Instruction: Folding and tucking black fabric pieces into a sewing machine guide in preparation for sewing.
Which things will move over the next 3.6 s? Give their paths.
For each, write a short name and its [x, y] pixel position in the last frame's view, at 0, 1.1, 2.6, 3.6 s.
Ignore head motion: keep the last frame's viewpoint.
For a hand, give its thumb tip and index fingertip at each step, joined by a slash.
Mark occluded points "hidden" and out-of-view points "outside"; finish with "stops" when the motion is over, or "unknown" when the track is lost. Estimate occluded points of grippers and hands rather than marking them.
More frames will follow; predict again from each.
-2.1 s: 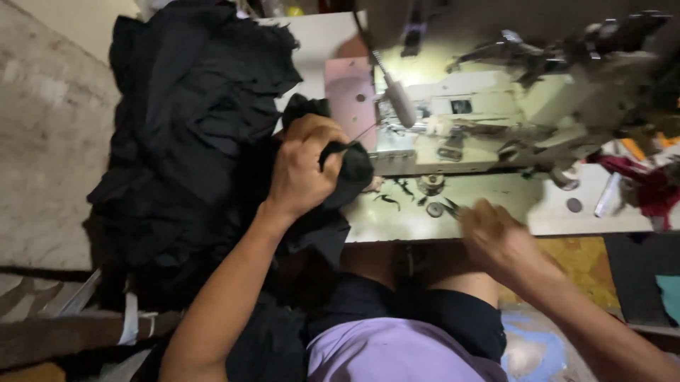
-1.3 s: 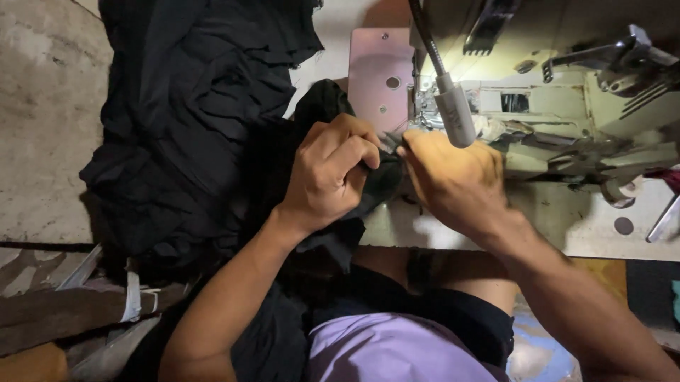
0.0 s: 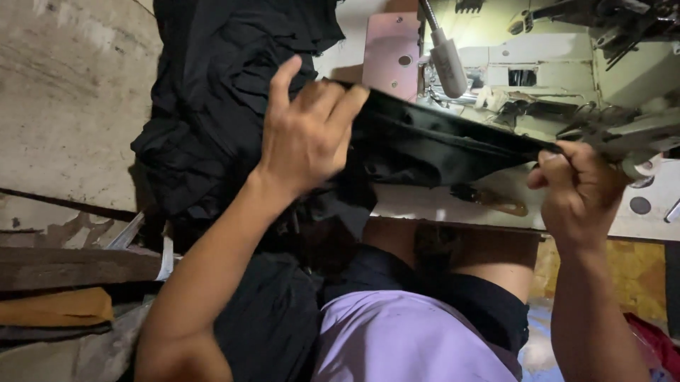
black fabric piece: [393, 154] [409, 141] [396, 148] [332, 148]
left hand: [345, 110]/[361, 94] [414, 170]/[433, 147] [342, 60]/[333, 73] [295, 93]/[335, 14]
right hand: [550, 152]/[541, 162] [420, 171]/[442, 180] [519, 140]/[517, 137] [336, 133]/[362, 24]

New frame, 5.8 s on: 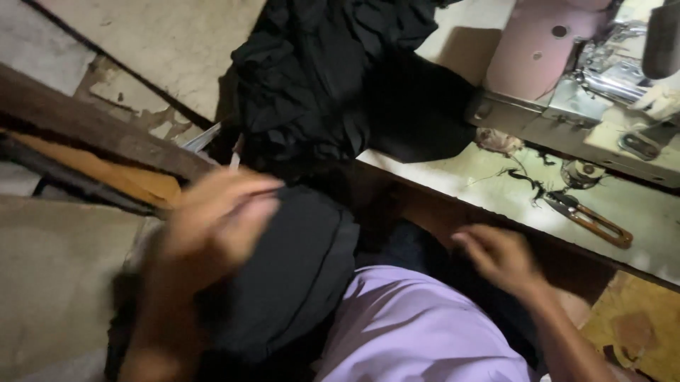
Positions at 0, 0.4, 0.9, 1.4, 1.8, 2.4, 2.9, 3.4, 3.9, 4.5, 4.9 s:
black fabric piece: hidden hidden hidden outside outside [420, 107] [421, 93] [407, 112] [408, 114] [371, 76] [385, 99]
left hand: [254, 213]/[262, 200] [301, 234]/[297, 217] [295, 136]/[301, 134] outside outside [462, 266]/[459, 263] [463, 191]/[457, 191] [368, 42]/[364, 34] [367, 34]/outside outside [401, 32]/outside
right hand: [461, 243]/[458, 237] [596, 282]/[620, 276] [559, 255]/[560, 250] [502, 257]/[491, 248] [509, 173]/[500, 174] [465, 201]/[445, 183] [479, 194]/[466, 180] [476, 185]/[467, 170] [471, 188]/[464, 173] [477, 191]/[468, 176] [486, 191]/[466, 178]

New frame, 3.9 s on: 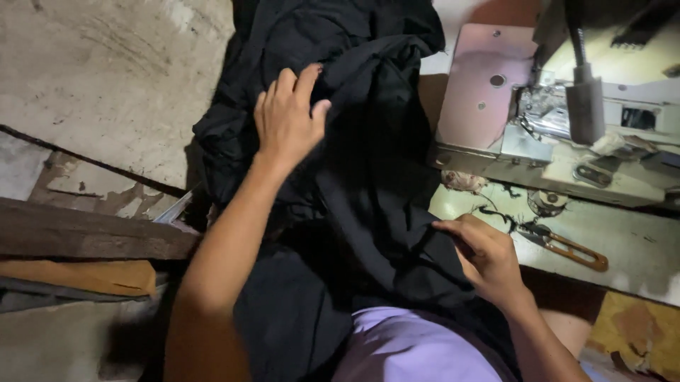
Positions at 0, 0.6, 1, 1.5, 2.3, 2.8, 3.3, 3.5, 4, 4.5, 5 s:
black fabric piece: [372, 175] [328, 152] [347, 167] [341, 139] [265, 145] [399, 131] [433, 163] [424, 164] [436, 175] [447, 181] [480, 193]
left hand: [321, 103]/[313, 69] [193, 78]/[193, 72] [352, 102]/[362, 67] [273, 42]/[271, 30] unknown
right hand: [445, 241]/[436, 226] [452, 242]/[440, 229] [460, 243]/[438, 233] [437, 249]/[431, 253] [312, 243]/[310, 244] [461, 215]/[442, 180] [517, 220]/[507, 219] [528, 219]/[513, 205] [549, 184]/[538, 192] [591, 232]/[584, 227] [563, 259]/[579, 240]

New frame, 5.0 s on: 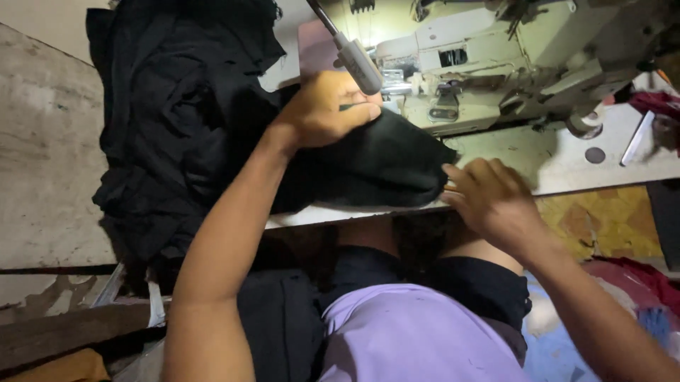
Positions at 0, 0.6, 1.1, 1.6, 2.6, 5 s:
orange thread snips: [450, 189] [517, 163] [415, 120] [457, 120] [507, 155] [524, 154]
black fabric piece: [340, 161] [322, 162] [327, 168] [338, 162] [318, 169] [256, 158]
left hand: [377, 106]/[355, 114] [349, 119]/[369, 104] [349, 117]/[349, 110] [317, 115]/[317, 110] [257, 146]/[267, 130] outside
right hand: [448, 191]/[451, 170] [519, 165]/[508, 180] [376, 123]/[379, 120] [419, 110]/[424, 113] [484, 153]/[499, 143] [364, 149]/[364, 150]

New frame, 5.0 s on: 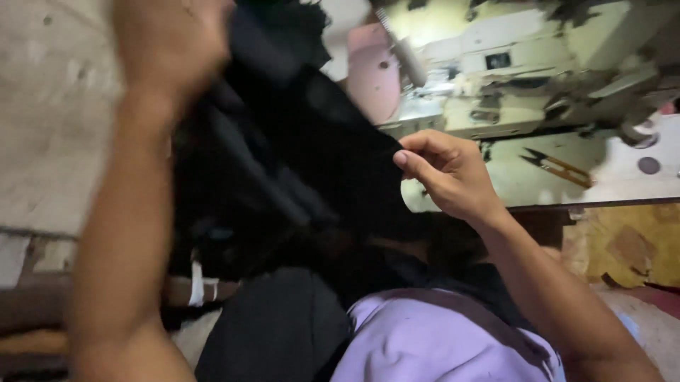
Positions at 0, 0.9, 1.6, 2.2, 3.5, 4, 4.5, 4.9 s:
orange thread snips: [559, 168] [551, 164] [414, 103] hidden [511, 153] [515, 138] stops
black fabric piece: [297, 159] [359, 170] [349, 168] [341, 164] [349, 170] [348, 173] [342, 150] [322, 152]
left hand: [227, 1]/[209, 20] [402, 97]/[408, 93] [402, 100]/[399, 101] [398, 92]/[397, 94] [400, 101]/[394, 107] [403, 110]/[400, 110] [318, 73]/[320, 61] [383, 191]/[386, 192]
right hand: [398, 156]/[398, 157] [553, 171]/[567, 178] [415, 119]/[412, 127] [400, 96]/[395, 111] [500, 149]/[505, 145] [395, 128]/[401, 122] [409, 143]/[423, 147] [422, 132]/[438, 142]

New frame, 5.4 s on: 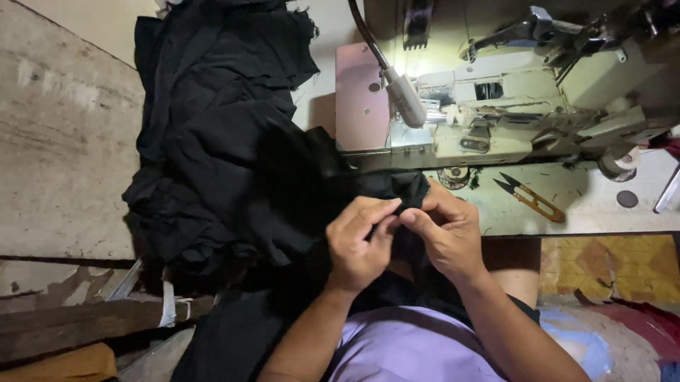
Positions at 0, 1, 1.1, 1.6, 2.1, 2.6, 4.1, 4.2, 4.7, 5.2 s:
black fabric piece: [292, 191] [291, 193] [286, 188] [286, 190] [289, 179] [297, 173] [336, 195] stops
left hand: [395, 210]/[399, 203] [386, 179]/[388, 181] [374, 166]/[381, 167] [370, 170]/[377, 176] [368, 203]/[385, 197] [355, 186]/[377, 186] [397, 131]/[385, 131] [393, 129]/[381, 133] [392, 124]/[377, 135] [392, 121]/[381, 129]
right hand: [402, 212]/[406, 217] [420, 181]/[416, 184] [431, 170]/[428, 180] [421, 181]/[420, 194] [424, 209]/[424, 189] [435, 189]/[427, 183] [426, 180]/[426, 212] [427, 180]/[422, 208] [427, 179]/[418, 198] [423, 179]/[413, 194]

